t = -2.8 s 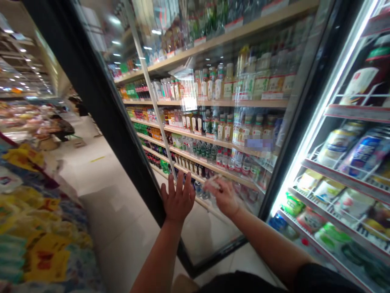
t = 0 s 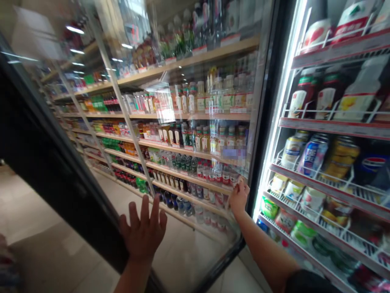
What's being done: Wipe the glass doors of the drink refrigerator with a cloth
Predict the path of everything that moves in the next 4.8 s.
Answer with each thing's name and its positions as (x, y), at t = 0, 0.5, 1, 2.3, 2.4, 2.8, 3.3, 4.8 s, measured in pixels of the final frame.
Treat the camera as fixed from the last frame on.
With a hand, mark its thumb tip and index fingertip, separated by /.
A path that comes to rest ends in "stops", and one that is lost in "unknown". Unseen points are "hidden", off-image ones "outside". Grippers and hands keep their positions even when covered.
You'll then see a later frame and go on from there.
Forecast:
small pale wiping cloth: (238, 186) (249, 174) (250, 159) (153, 186) (169, 158) (187, 160) (208, 154) (235, 168)
right hand: (237, 182)/(237, 172) (249, 169)/(248, 164) (252, 157)/(252, 152) (161, 183)/(148, 175) (174, 170)/(160, 162) (192, 170)/(181, 164) (210, 165)/(200, 158) (238, 170)/(233, 159)

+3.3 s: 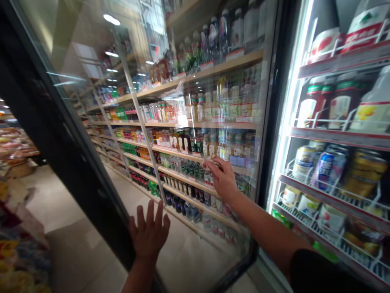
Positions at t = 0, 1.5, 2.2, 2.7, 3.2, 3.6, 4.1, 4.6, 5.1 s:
small pale wiping cloth: (211, 164) (240, 177) (251, 175) (238, 177) (216, 172) (194, 179) (181, 169) (183, 170) (165, 189)
right hand: (213, 174)/(203, 167) (243, 180)/(238, 169) (251, 176)/(249, 169) (238, 176)/(240, 165) (219, 177)/(210, 169) (199, 184)/(187, 178) (181, 184)/(170, 178) (180, 187)/(173, 181) (167, 199)/(161, 199)

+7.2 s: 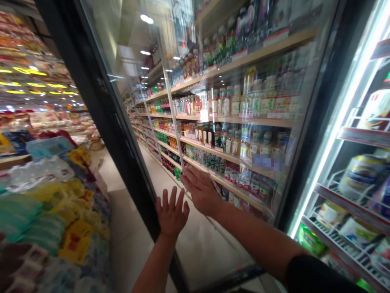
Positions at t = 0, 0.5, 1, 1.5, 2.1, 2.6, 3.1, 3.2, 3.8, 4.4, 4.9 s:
small pale wiping cloth: (188, 175) (191, 177) (176, 175) (169, 189) (173, 174) (165, 152) (163, 147) (176, 157) (183, 157) (186, 171) (221, 135)
left hand: (186, 202)/(183, 191) (208, 193)/(198, 176) (190, 190)/(190, 176) (178, 193)/(176, 181) (185, 185)/(183, 172) (183, 170)/(177, 154) (184, 168)/(179, 151) (190, 170)/(191, 154) (196, 178)/(205, 164) (194, 203)/(192, 190) (192, 173)/(182, 156)
right hand: (192, 187)/(180, 174) (216, 182)/(219, 163) (215, 187)/(216, 174) (214, 186)/(215, 173) (214, 187)/(215, 173) (214, 187)/(215, 174) (214, 188)/(217, 174) (214, 188)/(217, 173) (216, 190)/(217, 177) (196, 180)/(188, 172) (224, 145)/(219, 127)

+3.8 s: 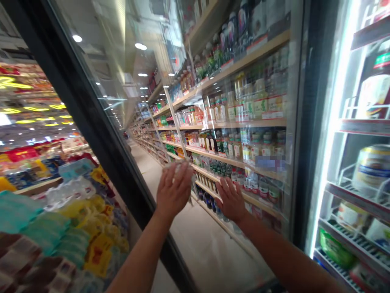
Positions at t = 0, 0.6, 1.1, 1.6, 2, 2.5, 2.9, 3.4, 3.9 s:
small pale wiping cloth: (179, 168) (179, 182) (207, 145) (241, 120) (189, 114) (190, 150) (231, 160) (269, 147) (278, 156)
left hand: (193, 186)/(198, 173) (188, 211)/(182, 199) (189, 182)/(176, 168) stops
right hand: (216, 197)/(216, 184) (191, 189)/(182, 182) (214, 153)/(203, 139) (230, 135)/(234, 113) (192, 124)/(175, 105) (205, 148)/(186, 141) (235, 164)/(227, 153) (261, 159)/(271, 143) (269, 162)/(285, 149)

